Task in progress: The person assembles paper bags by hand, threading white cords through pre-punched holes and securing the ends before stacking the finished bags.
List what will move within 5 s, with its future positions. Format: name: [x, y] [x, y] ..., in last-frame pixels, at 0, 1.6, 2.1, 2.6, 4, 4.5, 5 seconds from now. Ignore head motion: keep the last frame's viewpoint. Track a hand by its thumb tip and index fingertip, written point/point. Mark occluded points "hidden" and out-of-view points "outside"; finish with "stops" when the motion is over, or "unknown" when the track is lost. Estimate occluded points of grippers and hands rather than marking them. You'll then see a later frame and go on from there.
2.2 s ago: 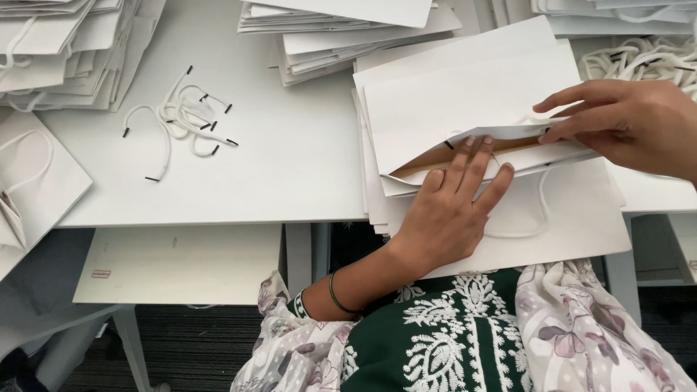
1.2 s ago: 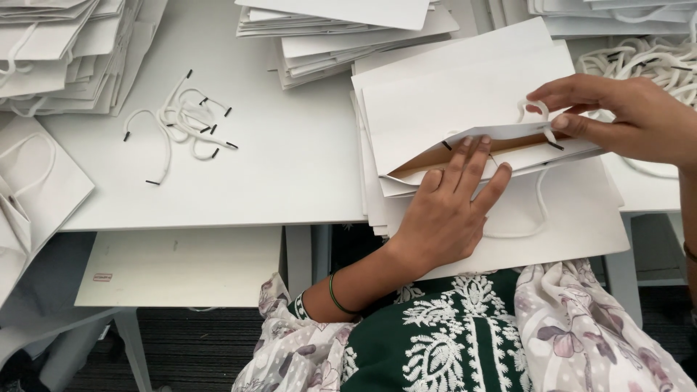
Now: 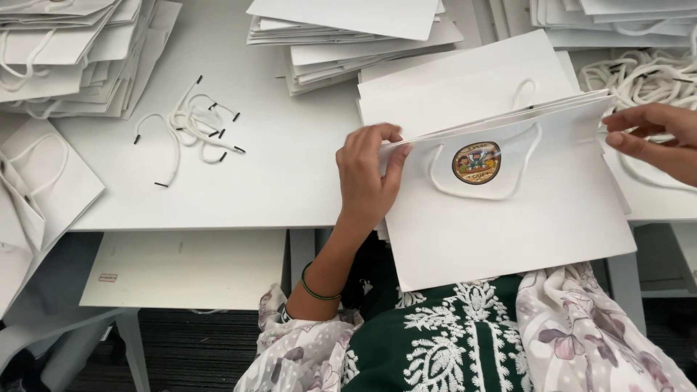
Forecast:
left hand: [409, 147]/[395, 138] [440, 180]/[420, 139] [440, 183]/[421, 141] [452, 207]/[422, 141] [437, 217]/[433, 151] stops

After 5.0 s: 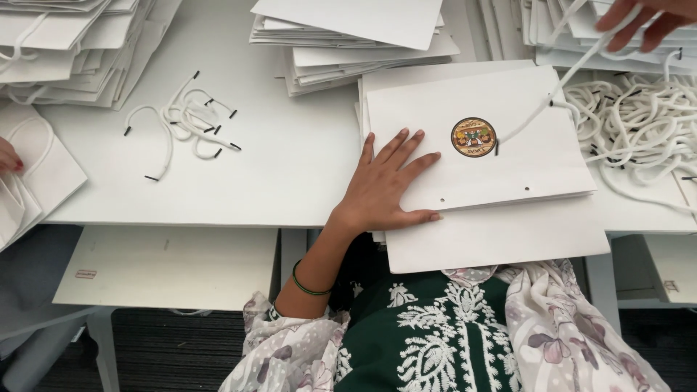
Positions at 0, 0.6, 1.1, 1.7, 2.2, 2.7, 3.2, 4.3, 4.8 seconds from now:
white paper bag with round logo: [477, 138] [477, 138] [477, 138] [478, 133] [481, 132] [478, 134] [481, 135] [485, 129] [490, 124]
white cord with black tips: [577, 60] [506, 98] [508, 113] [510, 134] [510, 137] [510, 137] [511, 139] [537, 143] [535, 149]
left hand: [438, 221]/[436, 156] [437, 220]/[436, 155] [437, 214]/[430, 159] [436, 198]/[427, 163] [436, 197]/[427, 163] [435, 196]/[427, 163] [433, 190]/[426, 163] stops
right hand: [610, 1]/[600, 19] [500, 157]/[486, 148] [472, 177]/[467, 174] [452, 187]/[443, 181] [452, 185]/[445, 178] [463, 190]/[438, 181] [454, 204]/[444, 195] [610, 105]/[602, 109] unknown

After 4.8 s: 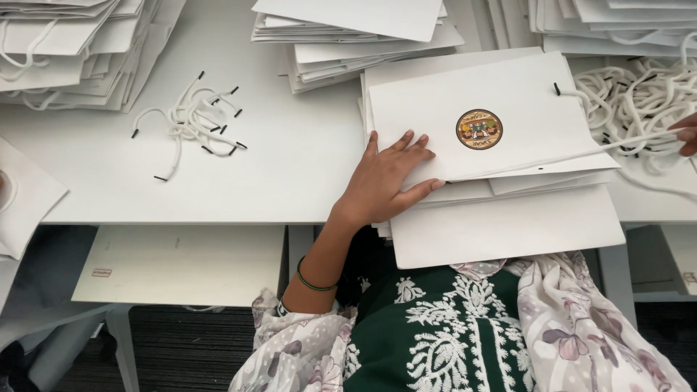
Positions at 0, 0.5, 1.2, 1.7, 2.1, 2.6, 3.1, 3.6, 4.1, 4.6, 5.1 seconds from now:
white paper bag with round logo: [486, 122] [482, 125] [477, 130] [477, 131] [478, 130] [476, 131] [474, 131] [469, 130] [467, 130] [471, 137] [479, 132]
white cord with black tips: [543, 142] [541, 150] [508, 153] [509, 157] [511, 155] [514, 155] [576, 151] [556, 145] [523, 153] stops
white cord with black tips: [586, 105] [586, 105] [586, 105] [586, 105] [586, 105] [586, 105] [586, 105] [586, 105] [586, 105] [575, 114] [690, 67]
left hand: [438, 185]/[428, 157] [436, 190]/[427, 161] [436, 192]/[426, 165] [431, 183]/[423, 159] [430, 180]/[423, 159] [430, 181]/[424, 163] [418, 183]/[416, 168] [420, 182]/[416, 168] [423, 186]/[414, 173] [464, 223]/[431, 171] [484, 208]/[504, 152]

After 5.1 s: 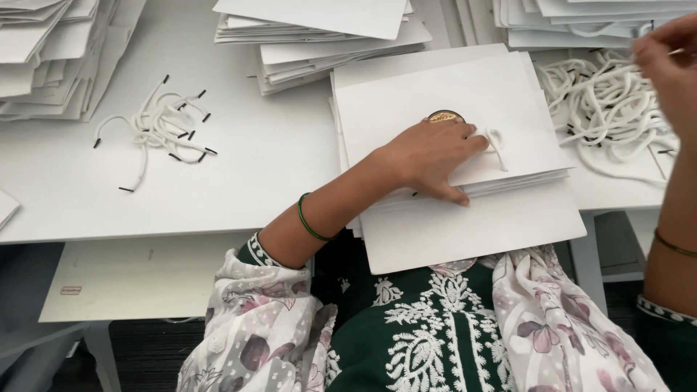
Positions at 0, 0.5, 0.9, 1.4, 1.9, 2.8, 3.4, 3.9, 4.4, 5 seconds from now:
white paper bag with round logo: [450, 126] [469, 144] [467, 137] stops
white cord with black tips: [491, 137] [493, 114] hidden hidden hidden hidden hidden hidden hidden hidden
white cord with black tips: [645, 54] [550, 137] [462, 214] [456, 213] [454, 212] [459, 215] [452, 214] [448, 218] [443, 226] [469, 215]
left hand: [459, 202]/[475, 145] [466, 132]/[440, 136] [463, 119]/[454, 136] [463, 119]/[454, 137] [462, 118]/[458, 132] [467, 119]/[451, 136] [459, 119]/[461, 129] [460, 117]/[457, 133] [462, 119]/[452, 135] [463, 116]/[442, 133]

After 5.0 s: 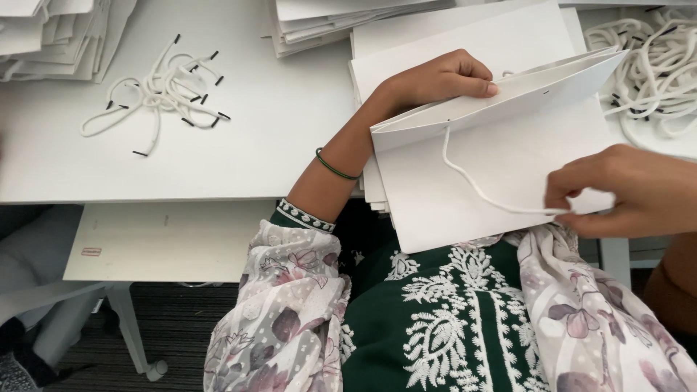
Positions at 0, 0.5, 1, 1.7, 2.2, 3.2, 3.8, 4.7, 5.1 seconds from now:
white cord with black tips: [490, 200] [508, 187] [531, 171] [526, 171] [534, 114] [523, 140] [517, 138] [510, 143] [520, 163]
left hand: [495, 92]/[470, 110] [495, 87]/[467, 105] [497, 90]/[475, 107] [493, 92]/[475, 110] [496, 93]/[482, 112] [497, 96]/[477, 112] [497, 94]/[475, 111] [497, 95]/[482, 115] [498, 98]/[484, 115]

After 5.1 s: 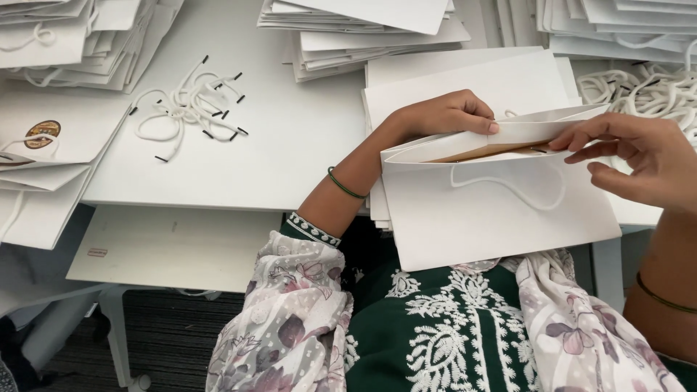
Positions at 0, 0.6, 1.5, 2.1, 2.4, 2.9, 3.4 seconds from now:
white paper bag with round logo: [495, 149] [502, 155] [500, 149] [501, 148] [503, 149] [529, 164] [551, 161]
white cord with black tips: hidden hidden hidden hidden hidden [529, 122] [543, 130]
white cord with black tips: [516, 192] [515, 191] [505, 191] [514, 193] [530, 194] [584, 198] [603, 204]
left hand: [496, 130]/[483, 145] [499, 132]/[481, 148] [498, 130]/[482, 147] [499, 128]/[480, 144] [495, 128]/[474, 141] [491, 82]/[475, 99] [464, 91]/[448, 87]
right hand: [594, 165]/[576, 144] [542, 173]/[538, 157] [545, 157]/[566, 144] [561, 145]/[572, 149] [589, 141]/[580, 152] [637, 141]/[633, 140] [631, 155]/[646, 102]

